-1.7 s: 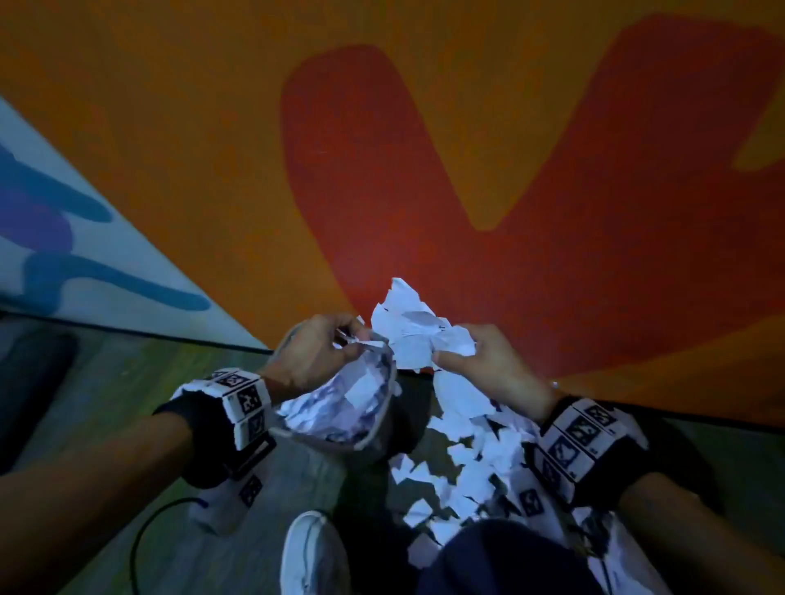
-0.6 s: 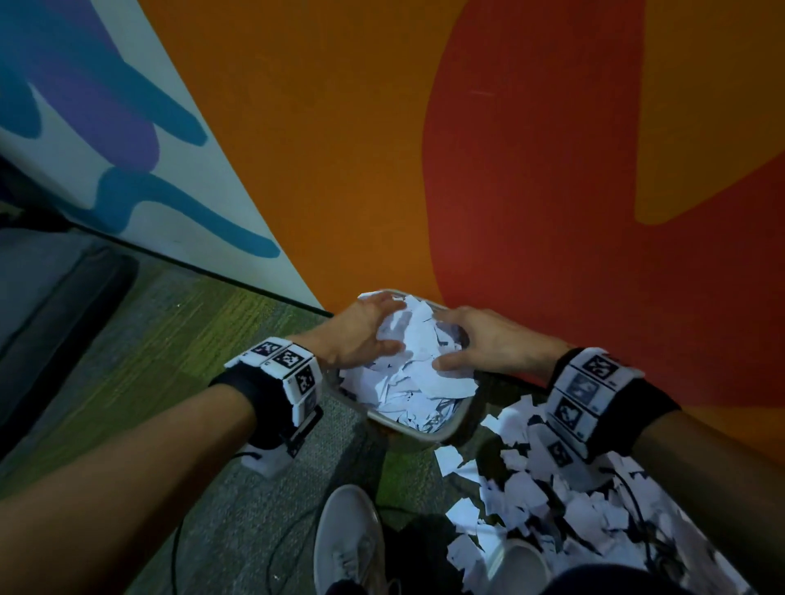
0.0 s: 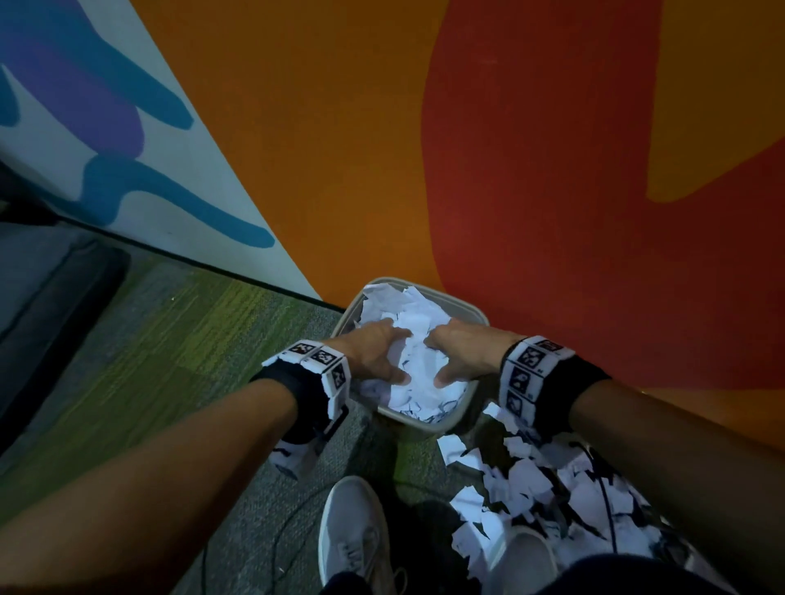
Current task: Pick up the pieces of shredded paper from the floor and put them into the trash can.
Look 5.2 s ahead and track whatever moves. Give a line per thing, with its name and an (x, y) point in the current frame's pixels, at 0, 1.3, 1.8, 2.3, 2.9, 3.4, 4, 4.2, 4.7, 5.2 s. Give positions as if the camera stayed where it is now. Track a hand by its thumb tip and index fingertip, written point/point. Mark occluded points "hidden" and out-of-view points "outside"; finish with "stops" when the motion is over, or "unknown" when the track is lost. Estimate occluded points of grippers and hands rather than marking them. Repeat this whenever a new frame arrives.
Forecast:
bunch of torn white paper: hidden (719, 566) (669, 568) (678, 473) (646, 454) (691, 401) (533, 287) (441, 296) (400, 333) (422, 358)
left hand: (410, 376)/(409, 330) (662, 557)/(674, 489) (628, 546)/(641, 524) (632, 440)/(645, 435) (613, 445)/(630, 433) (641, 393)/(654, 390) (477, 294)/(479, 285) (394, 319)/(405, 304) (388, 360)/(384, 301) (416, 378)/(418, 333)
right hand: (436, 382)/(439, 354) outside/(778, 592) outside (702, 501)/(714, 479) (651, 476)/(651, 451) (710, 422)/(715, 410) (547, 298)/(548, 267) (458, 298)/(457, 266) (396, 348)/(423, 293) (432, 383)/(427, 346)

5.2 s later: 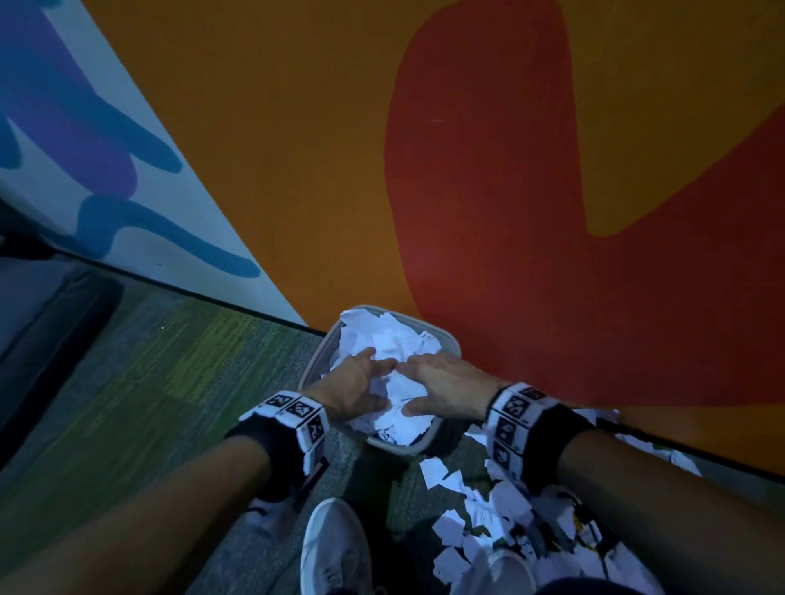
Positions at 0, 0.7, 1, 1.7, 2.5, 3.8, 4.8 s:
bunch of torn white paper: hidden hidden hidden (668, 474) (607, 453) (518, 366) (377, 350)
left hand: (389, 403)/(393, 358) (412, 360)/(415, 320) (576, 385)/(569, 346) (638, 482)/(593, 432) (610, 496)/(580, 445) (506, 365)/(501, 363) (352, 354)/(351, 337)
right hand: (404, 408)/(400, 371) (456, 380)/(452, 327) (630, 422)/(620, 358) (712, 551)/(723, 515) (600, 473)/(624, 451) (600, 394)/(596, 386) (400, 359)/(402, 328)

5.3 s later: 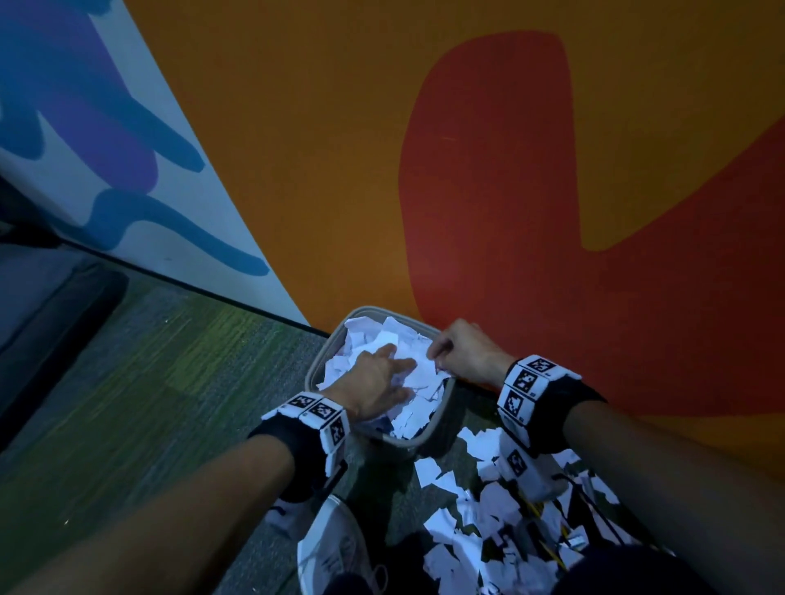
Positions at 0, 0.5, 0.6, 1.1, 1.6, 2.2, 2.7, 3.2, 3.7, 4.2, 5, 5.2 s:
bunch of torn white paper: hidden hidden hidden hidden hidden outside (648, 594) (662, 557) (656, 548) (658, 462) (406, 338) (384, 354)
left hand: (409, 393)/(407, 375) (390, 391)/(387, 386) (397, 382)/(398, 363) (473, 349)/(469, 326) (579, 447)/(574, 431) outside/(650, 576) (597, 575)/(619, 587) (636, 528)/(649, 523) (644, 539)/(639, 541) (635, 446)/(627, 447) (374, 334)/(367, 339) (368, 358)/(372, 341)
right hand: (440, 361)/(428, 361) (451, 358)/(434, 353) (453, 354)/(437, 350) (496, 362)/(487, 346) (628, 486)/(624, 472) outside outside (674, 589)/(694, 554) (677, 567)/(669, 572) (678, 488)/(688, 491) (442, 357)/(437, 353) (404, 367)/(400, 347)

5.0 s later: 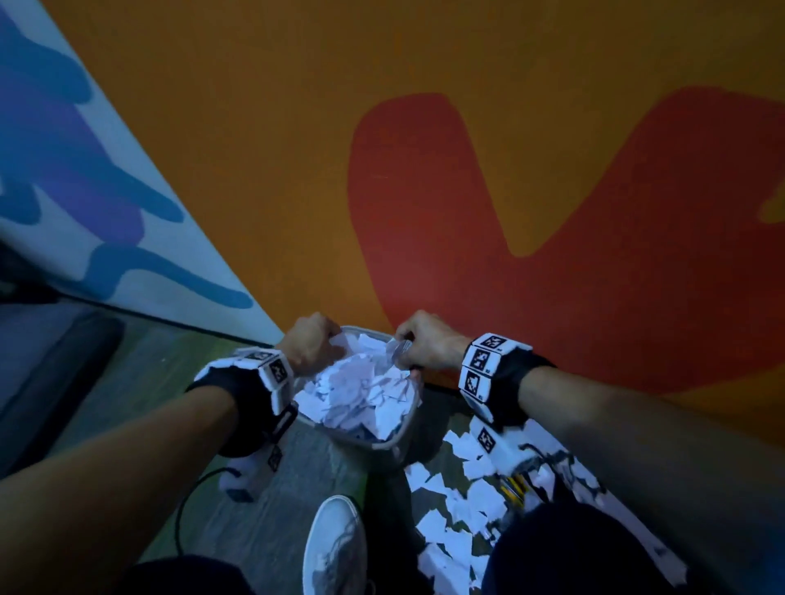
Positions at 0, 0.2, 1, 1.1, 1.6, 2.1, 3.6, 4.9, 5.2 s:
bunch of torn white paper: (368, 350) (353, 367) (390, 368) (390, 368) hidden hidden hidden hidden hidden
handful of white paper scraps: hidden hidden hidden hidden hidden hidden (464, 434) (483, 376) (425, 346)
handful of white paper scraps: hidden hidden hidden hidden hidden hidden (537, 442) (510, 384) (503, 366)
left hand: (341, 350)/(336, 355) (339, 372)/(344, 357) (384, 358)/(380, 314) (400, 356)/(396, 313) (533, 389)/(524, 355) (534, 433)/(532, 438) (473, 439)/(459, 423) (475, 382)/(466, 368) (420, 358)/(406, 344)
right hand: (403, 363)/(398, 361) (372, 377)/(368, 359) (404, 383)/(396, 341) (418, 378)/(413, 352) (551, 408)/(552, 381) (600, 479)/(614, 483) (543, 451)/(543, 431) (507, 388)/(505, 378) (503, 374)/(500, 362)

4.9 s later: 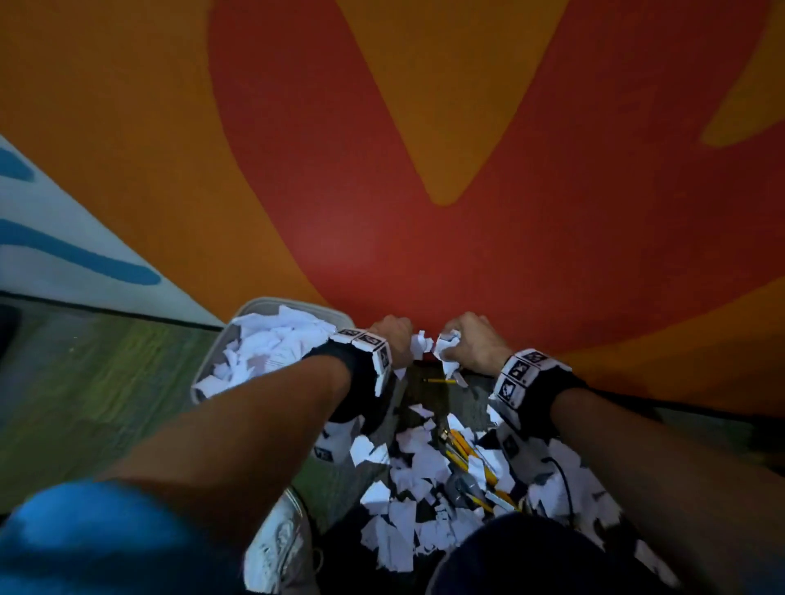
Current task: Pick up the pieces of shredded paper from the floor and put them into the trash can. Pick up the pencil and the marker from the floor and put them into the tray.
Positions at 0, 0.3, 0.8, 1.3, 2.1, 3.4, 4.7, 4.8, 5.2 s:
handful of white paper scraps: (418, 343) (339, 317) (302, 317) (240, 340) hidden hidden hidden hidden hidden
handful of white paper scraps: (448, 350) (432, 332) (390, 319) (300, 328) hidden hidden hidden hidden hidden
bunch of torn white paper: hidden hidden hidden hidden (364, 477) (413, 452) (407, 419) (410, 408) (322, 360)
left hand: (409, 350)/(401, 336) (331, 331)/(318, 316) (271, 338)/(277, 320) (245, 359)/(242, 350) (318, 344)/(323, 350) (407, 470)/(411, 445) (382, 429)/(388, 436) (390, 426)/(392, 431) (310, 360)/(297, 365)
right hand: (444, 354)/(443, 343) (431, 342)/(428, 328) (385, 332)/(381, 306) (291, 345)/(295, 323) (359, 336)/(364, 291) (413, 461)/(416, 445) (430, 412)/(439, 421) (430, 401)/(434, 414) (365, 349)/(357, 351)

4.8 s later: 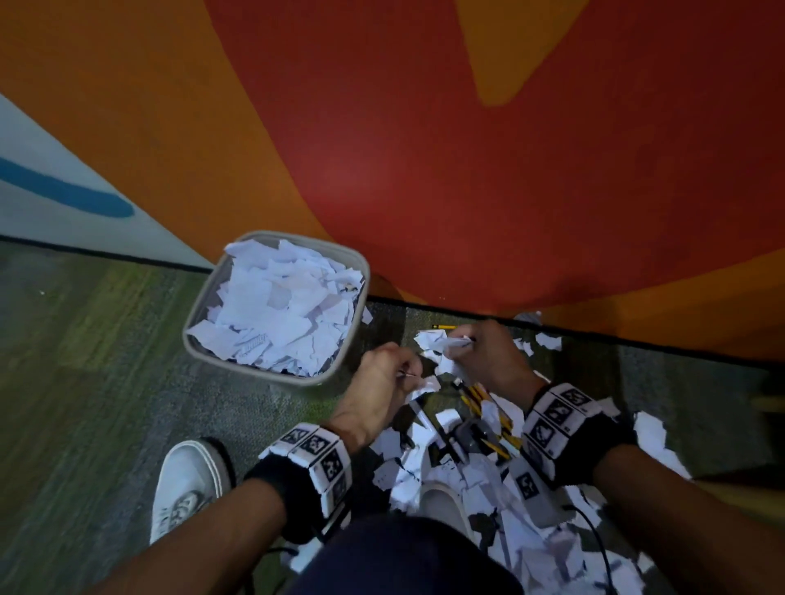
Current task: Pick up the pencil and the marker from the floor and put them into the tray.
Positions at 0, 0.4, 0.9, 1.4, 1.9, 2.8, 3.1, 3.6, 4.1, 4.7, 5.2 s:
bunch of torn white paper: (435, 356) (347, 300) (240, 283) hidden hidden hidden hidden hidden hidden hidden hidden
handful of white paper scraps: hidden hidden hidden hidden (417, 436) (402, 448) (403, 463) (403, 451) (398, 449) (385, 450) (375, 436)
handful of white paper scraps: hidden hidden hidden hidden hidden (415, 455) (419, 465) (423, 453) (415, 455) (403, 488) (425, 452)
left hand: (409, 375)/(411, 381) (326, 302)/(311, 308) (230, 273)/(243, 254) (365, 314)/(373, 323) (412, 440)/(416, 426) (393, 440)/(392, 438) (385, 498)/(396, 443) (395, 458)/(398, 460) (397, 451)/(391, 447) (388, 465)/(390, 451) (383, 445)/(384, 435)
right hand: (451, 348)/(459, 362) (386, 290)/(377, 292) (290, 292)/(289, 265) (422, 343)/(418, 328) (442, 466)/(448, 459) (422, 454)/(422, 454) (432, 506)/(427, 461) (429, 463)/(430, 459) (415, 464)/(417, 459) (402, 502)/(399, 463) (414, 447)/(426, 472)

